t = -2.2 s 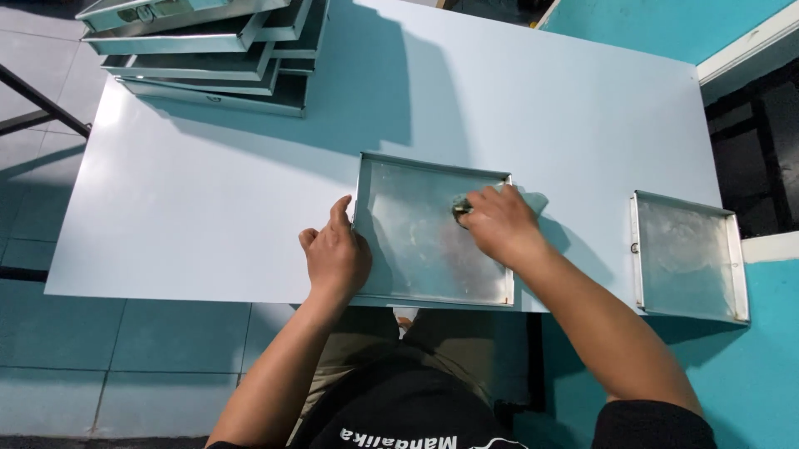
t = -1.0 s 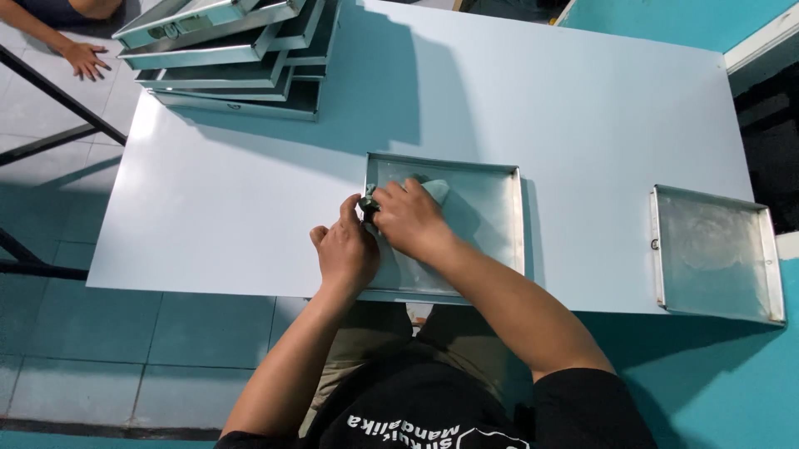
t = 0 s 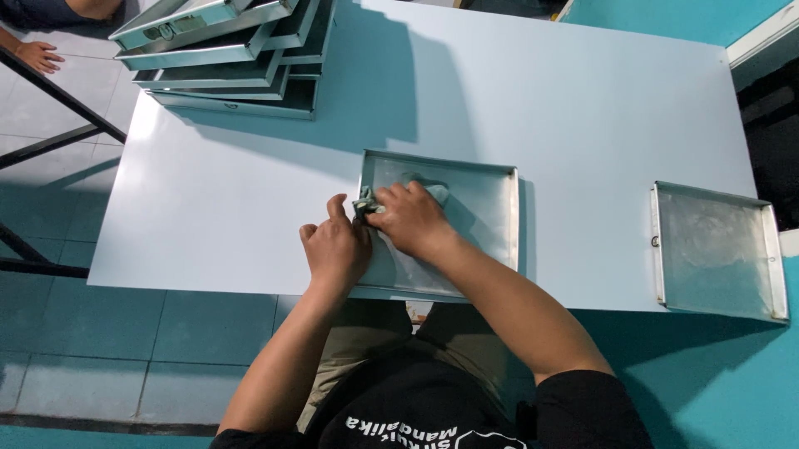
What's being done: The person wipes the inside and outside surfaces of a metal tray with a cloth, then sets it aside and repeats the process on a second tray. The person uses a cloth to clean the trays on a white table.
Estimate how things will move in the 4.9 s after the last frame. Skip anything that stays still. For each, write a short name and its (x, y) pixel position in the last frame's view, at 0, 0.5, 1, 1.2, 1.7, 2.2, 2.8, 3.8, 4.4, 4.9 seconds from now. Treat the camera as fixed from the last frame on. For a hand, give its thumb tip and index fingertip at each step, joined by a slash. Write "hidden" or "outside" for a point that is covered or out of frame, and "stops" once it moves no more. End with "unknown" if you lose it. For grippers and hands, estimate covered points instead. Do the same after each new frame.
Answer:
square metal tray: (437, 226) (450, 229) (453, 230) (454, 231) (447, 228) stops
green cloth: (395, 202) (456, 193) (454, 195) (456, 194) (414, 193) (481, 191) (458, 192) (482, 190) (440, 205) (424, 230)
left hand: (360, 229)/(344, 204) (372, 215)/(362, 219) (372, 201)/(365, 216) (373, 205)/(364, 217) (372, 208)/(364, 211) (363, 212)/(363, 215) (358, 214)/(361, 217) (396, 293)/(391, 285) stops
right hand: (377, 220)/(378, 222) (453, 216)/(437, 215) (451, 218)/(435, 214) (451, 217)/(434, 213) (395, 208)/(390, 216) (484, 209)/(465, 204) (457, 220)/(440, 213) (474, 208)/(482, 186) (447, 221)/(438, 210) (434, 250)/(421, 237)

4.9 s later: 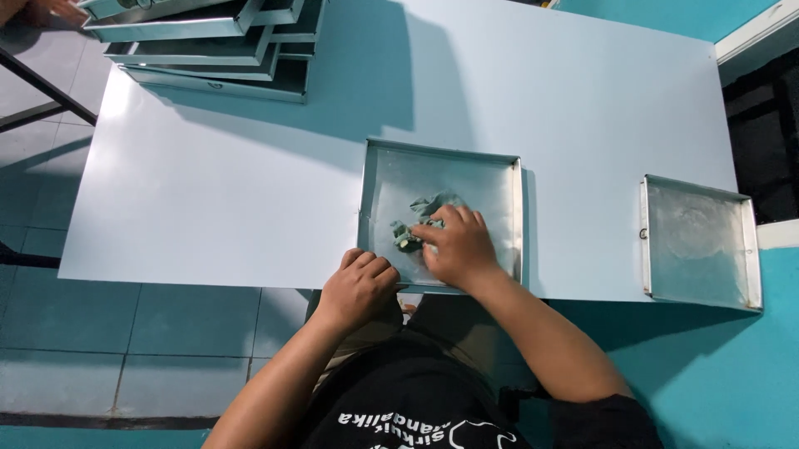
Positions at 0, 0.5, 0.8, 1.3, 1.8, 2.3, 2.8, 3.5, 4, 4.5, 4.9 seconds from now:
green cloth: (422, 222) (398, 200) (383, 197) (375, 214) (463, 217) (381, 207) (447, 180) (474, 218) (420, 210) (427, 217) (485, 179)
right hand: (432, 242)/(419, 229) (400, 224)/(386, 208) (377, 213)/(382, 210) (370, 252)/(376, 247) (456, 235)/(457, 230) (376, 242)/(377, 236) (436, 190)/(437, 183) (467, 242)/(470, 236) (415, 231)/(414, 229) (427, 239)/(424, 236) (471, 198)/(468, 196)

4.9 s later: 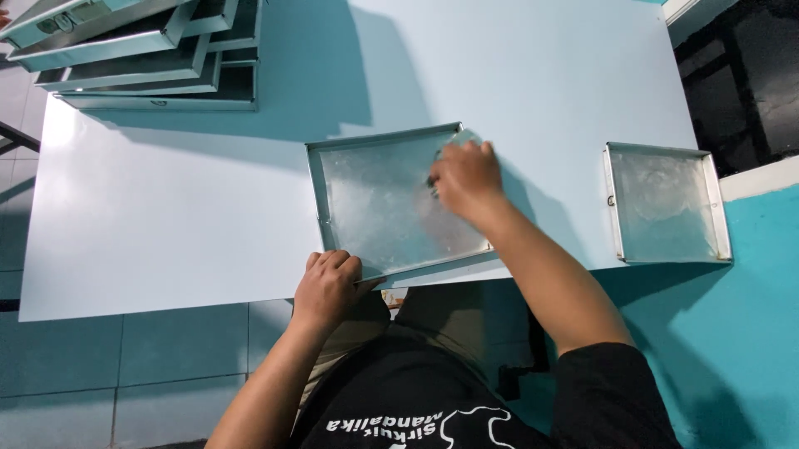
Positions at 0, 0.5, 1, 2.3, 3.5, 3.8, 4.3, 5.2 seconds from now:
green cloth: (449, 166) (450, 167) (432, 174) (417, 145) (395, 231) (421, 179) (386, 231) (429, 226)
right hand: (439, 186)/(436, 185) (447, 180)/(445, 180) (427, 182)/(429, 179) (418, 162)/(422, 144) (406, 222)/(407, 210) (428, 164)/(439, 157) (383, 270)/(385, 209) (456, 248)/(437, 213)

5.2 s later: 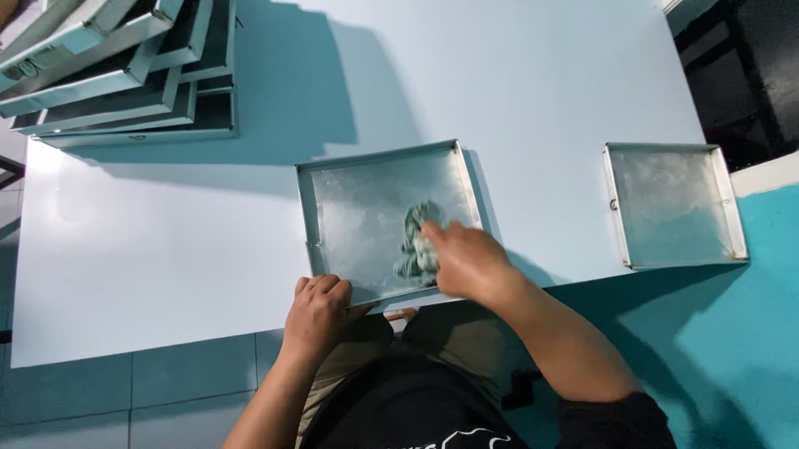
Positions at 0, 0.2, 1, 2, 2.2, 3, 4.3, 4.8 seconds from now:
green cloth: (419, 243) (429, 244) (429, 239) (424, 231) (396, 221) (368, 252) (427, 254) (371, 259)
left hand: (363, 302)/(346, 301) (364, 304)/(348, 301) (365, 303)/(350, 300) (309, 235)/(303, 216) stops
right hand: (448, 266)/(427, 229) (458, 266)/(450, 232) (450, 264)/(445, 226) (417, 254)/(436, 226) (392, 249)/(396, 228) (385, 289)/(357, 274) (448, 274)/(430, 262) (396, 288)/(373, 276)

